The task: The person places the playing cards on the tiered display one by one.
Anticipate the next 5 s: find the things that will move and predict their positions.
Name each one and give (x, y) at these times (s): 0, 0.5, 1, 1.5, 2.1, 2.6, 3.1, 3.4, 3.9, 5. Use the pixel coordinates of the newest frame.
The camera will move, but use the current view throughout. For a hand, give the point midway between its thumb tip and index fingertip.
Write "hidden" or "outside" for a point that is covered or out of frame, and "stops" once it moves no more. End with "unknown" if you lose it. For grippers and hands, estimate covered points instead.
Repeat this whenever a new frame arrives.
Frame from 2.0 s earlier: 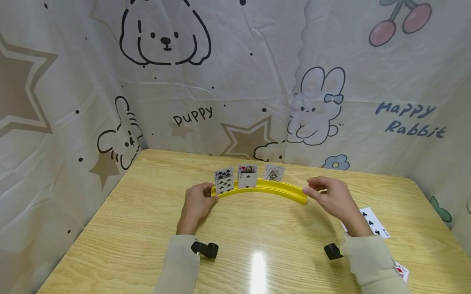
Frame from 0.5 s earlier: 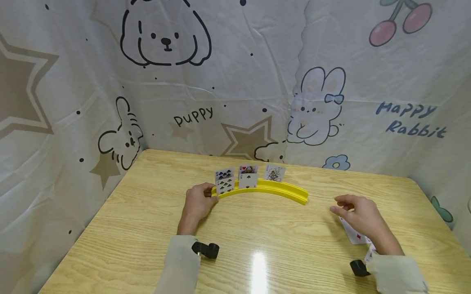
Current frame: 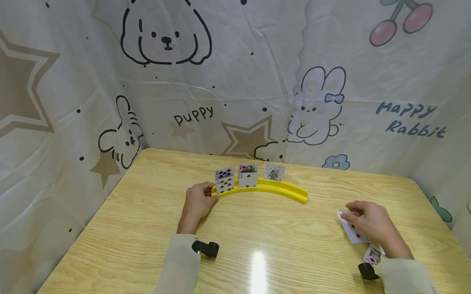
three of diamonds card: (354, 228) (354, 227) (354, 227) (354, 229) (350, 227) (342, 219) (331, 212) (323, 207) (311, 197) (286, 186)
right hand: (340, 209) (347, 211) (347, 212) (348, 214) (347, 210) (341, 205) (333, 200) (328, 195) (318, 188) (294, 179)

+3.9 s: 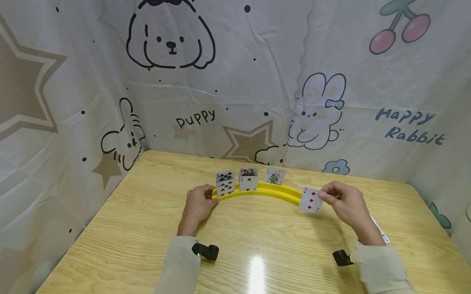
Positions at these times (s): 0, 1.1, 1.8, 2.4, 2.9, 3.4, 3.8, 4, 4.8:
three of diamonds card: (311, 201) (287, 189) (277, 185) stops
right hand: (318, 192) (294, 183) (285, 181) (281, 180) (280, 180) (279, 182) (281, 181) (286, 181) (306, 190)

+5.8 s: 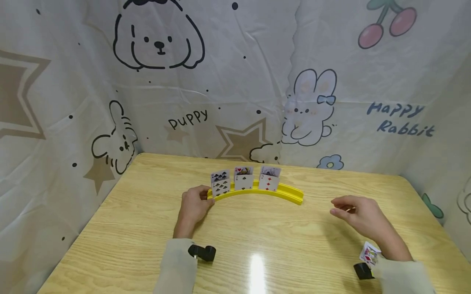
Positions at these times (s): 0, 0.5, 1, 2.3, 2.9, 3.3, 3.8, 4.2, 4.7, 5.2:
jack of diamonds card: (375, 258) (375, 258) (375, 258) (382, 264) (381, 268) (380, 270) (373, 261) (362, 248) (348, 232) (333, 213)
right hand: (327, 205) (340, 213) (351, 223) (360, 242) (363, 243) (362, 244) (361, 237) (354, 227) (346, 215) (336, 200)

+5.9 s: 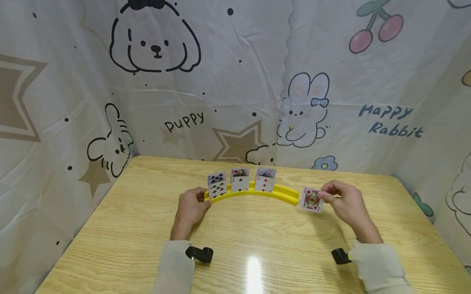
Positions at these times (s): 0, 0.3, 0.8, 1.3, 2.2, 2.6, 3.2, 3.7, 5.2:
jack of diamonds card: (311, 200) (308, 195) (300, 188) (294, 181) stops
right hand: (317, 191) (314, 188) (307, 181) (301, 176) (297, 174) (296, 176) (296, 178) (303, 183) (339, 196)

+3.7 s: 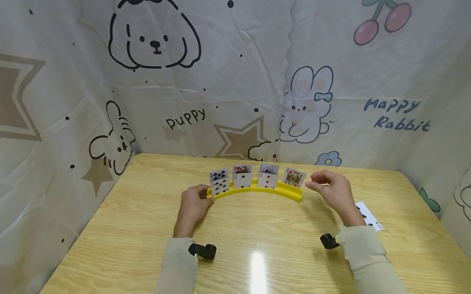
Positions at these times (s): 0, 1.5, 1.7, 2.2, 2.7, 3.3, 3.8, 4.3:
right hand: (306, 179) (343, 193) (346, 195) (353, 200) (357, 202) stops

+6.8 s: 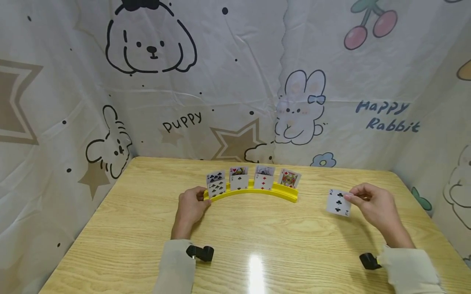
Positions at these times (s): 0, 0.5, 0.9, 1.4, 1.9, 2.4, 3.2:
three of clubs card: (339, 203) (328, 199) (319, 197) (307, 192) (297, 188) (291, 187) (289, 186)
right hand: (343, 193) (334, 190) (326, 189) (314, 185) (304, 183) (298, 182) (296, 182)

